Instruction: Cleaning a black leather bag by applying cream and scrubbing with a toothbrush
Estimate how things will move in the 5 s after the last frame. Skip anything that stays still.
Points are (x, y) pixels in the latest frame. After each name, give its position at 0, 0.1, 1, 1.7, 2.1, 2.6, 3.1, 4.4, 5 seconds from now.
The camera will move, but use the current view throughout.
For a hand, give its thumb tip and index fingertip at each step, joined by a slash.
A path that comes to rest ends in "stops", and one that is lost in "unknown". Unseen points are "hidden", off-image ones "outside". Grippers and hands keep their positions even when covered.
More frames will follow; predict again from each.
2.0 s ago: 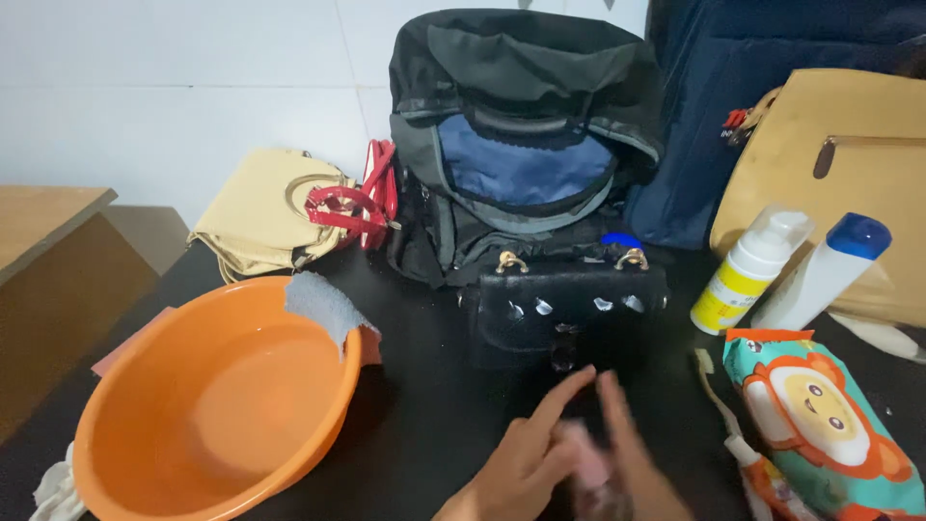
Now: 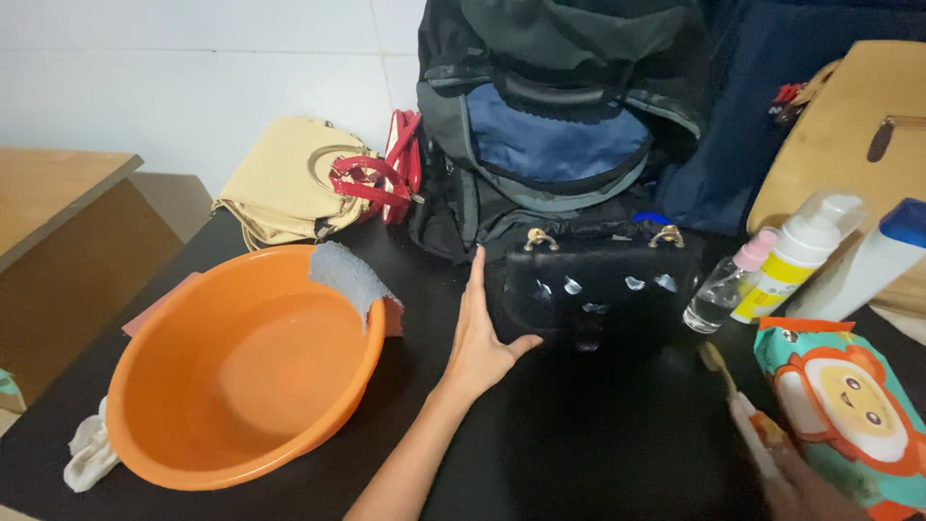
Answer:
toothbrush: (735, 399) (741, 401) (692, 349) (717, 349) (678, 360) (607, 367) (592, 367) (610, 347) (625, 353)
small black leather handbag: (596, 294) (596, 294) (612, 309) (601, 307) (605, 322) (607, 314) (603, 313) (602, 305) (602, 304)
left hand: (541, 341)/(475, 249) (543, 343)/(473, 249) (541, 340)/(500, 269) (508, 333)/(505, 361) (578, 400)/(573, 374) (564, 355)/(569, 331) (567, 359)/(567, 362) (565, 347)/(565, 387) (565, 348)/(564, 388)
right hand: (770, 454)/(747, 421) (781, 455)/(766, 458) (685, 372)/(680, 381) (695, 373)/(674, 380) (668, 397)/(676, 371) (639, 417)/(631, 384) (647, 413)/(627, 394) (665, 395)/(647, 374) (673, 398)/(652, 374)

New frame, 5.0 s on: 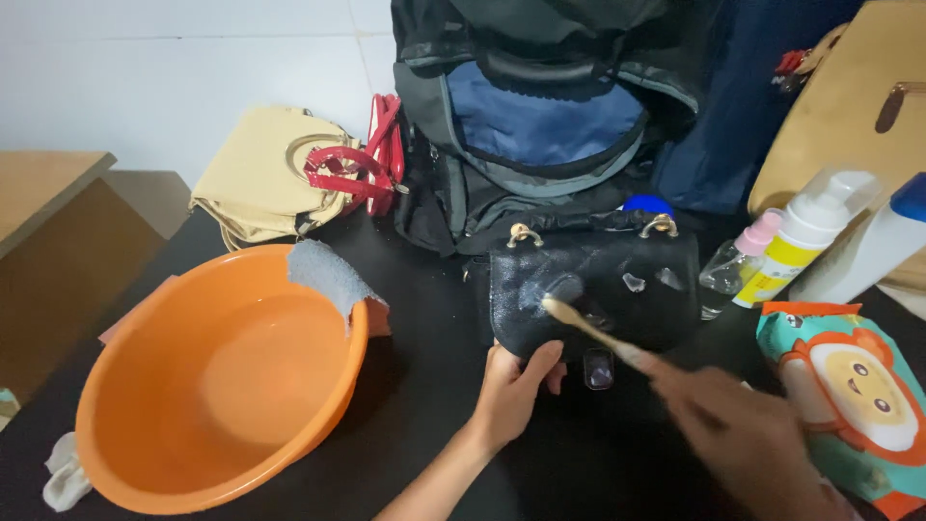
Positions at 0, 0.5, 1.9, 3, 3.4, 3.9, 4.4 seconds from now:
toothbrush: (616, 346) (592, 363) (582, 336) (598, 320) (589, 333) (608, 303) (577, 357)
right hand: (669, 389)/(646, 364) (652, 400)/(631, 380) (637, 393)/(620, 354) (642, 386)/(629, 355) (636, 387)/(612, 343) (646, 361)/(629, 324) (628, 403)/(611, 383)

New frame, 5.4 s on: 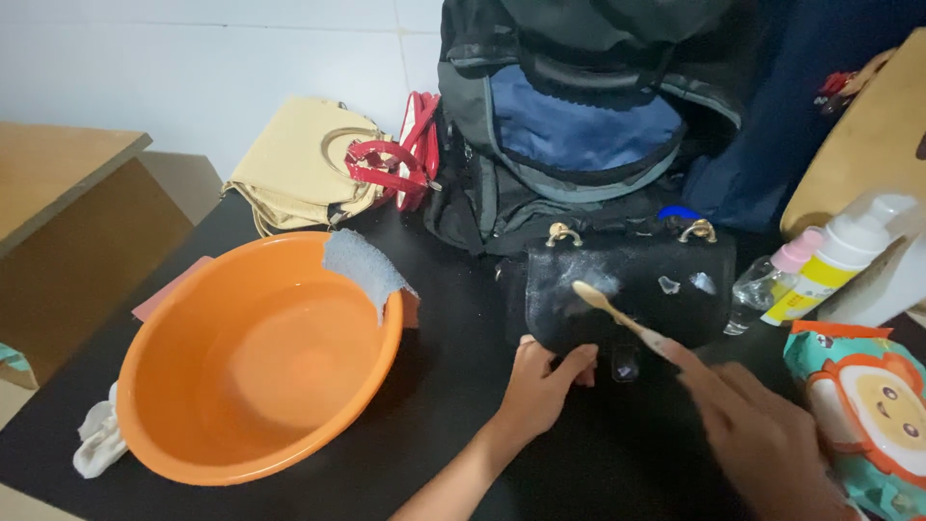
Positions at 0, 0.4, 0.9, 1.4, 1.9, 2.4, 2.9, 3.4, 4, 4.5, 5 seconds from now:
toothbrush: (644, 333) (586, 312) (609, 297) (608, 300) (611, 315) (609, 334) (705, 336) (696, 349) (686, 376) (654, 376) (633, 376)
right hand: (688, 397)/(665, 349) (645, 384)/(613, 319) (672, 353)/(639, 308) (675, 358)/(640, 312) (651, 379)/(640, 335) (658, 390)/(635, 350) (736, 405)/(710, 348) (760, 406)/(708, 363) (750, 404)/(741, 380) (732, 412)/(701, 373) (705, 413)/(676, 379)

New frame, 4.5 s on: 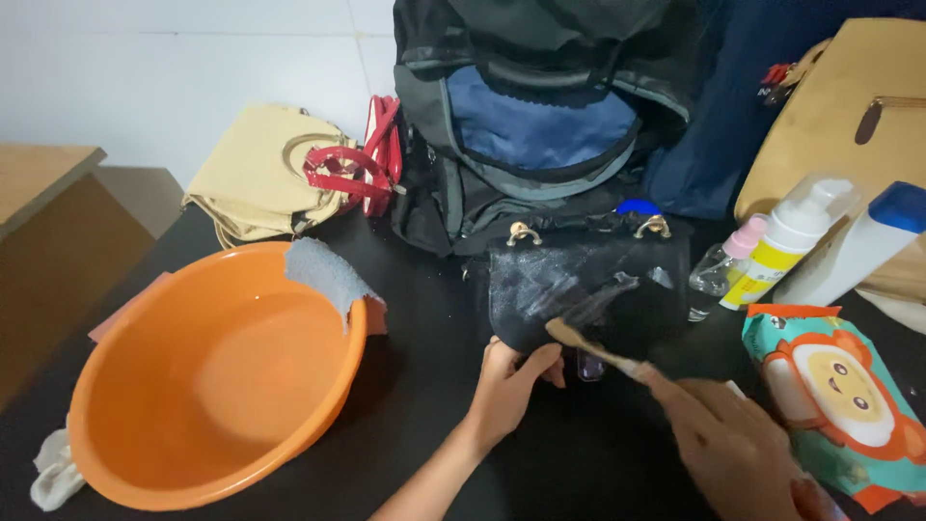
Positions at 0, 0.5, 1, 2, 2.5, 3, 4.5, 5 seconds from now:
toothbrush: (621, 362) (601, 363) (632, 359) (633, 334) (645, 337) (682, 345) (696, 365) (733, 355)
right hand: (695, 391)/(665, 357) (670, 394)/(640, 363) (700, 387)/(674, 357) (691, 372)/(664, 335) (695, 376)/(670, 338) (737, 397)/(719, 354) (751, 395)/(729, 379) (763, 397)/(741, 373)

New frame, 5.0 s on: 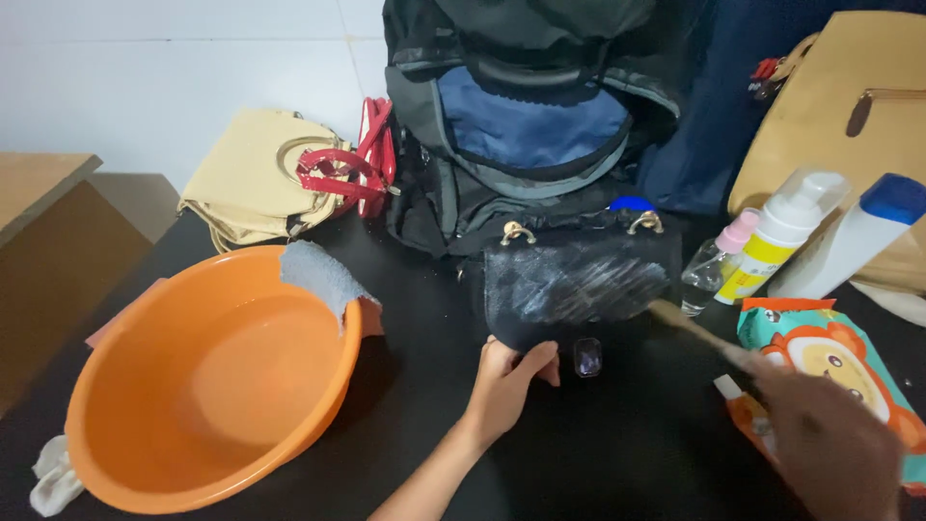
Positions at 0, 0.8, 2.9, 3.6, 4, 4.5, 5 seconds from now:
toothbrush: (726, 349) (689, 342) (690, 365) (687, 360) (748, 320) (732, 319) (716, 277)
left hand: (551, 340)/(552, 374) (549, 340)/(550, 374) (546, 335)/(544, 372) (539, 349)/(537, 385) stops
right hand: (757, 390)/(735, 367) (728, 381)/(706, 354) (721, 406)/(703, 375) (753, 374)/(723, 348) (759, 352)/(764, 326) (757, 349)/(778, 331) (771, 299)/(773, 299)

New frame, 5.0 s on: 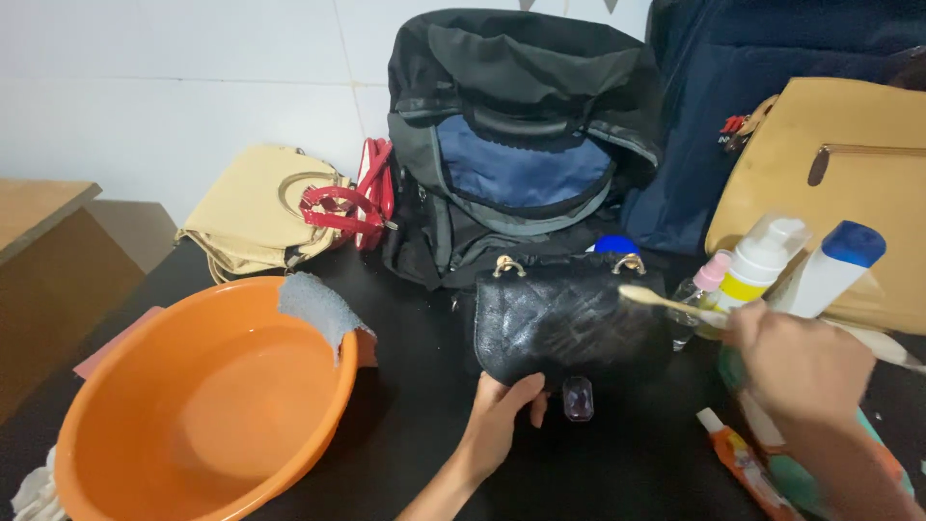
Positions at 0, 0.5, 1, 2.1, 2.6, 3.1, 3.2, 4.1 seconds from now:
toothbrush: (702, 313) (696, 303) (728, 319) (677, 339) (696, 316) (674, 297) (643, 289) (620, 292)
right hand: (754, 334)/(756, 335) (727, 326)/(748, 333) (765, 347)/(774, 338) (733, 329)/(743, 353) (746, 311)/(755, 333) (747, 299)/(719, 267) (719, 282)/(704, 275) (689, 289)/(677, 291)

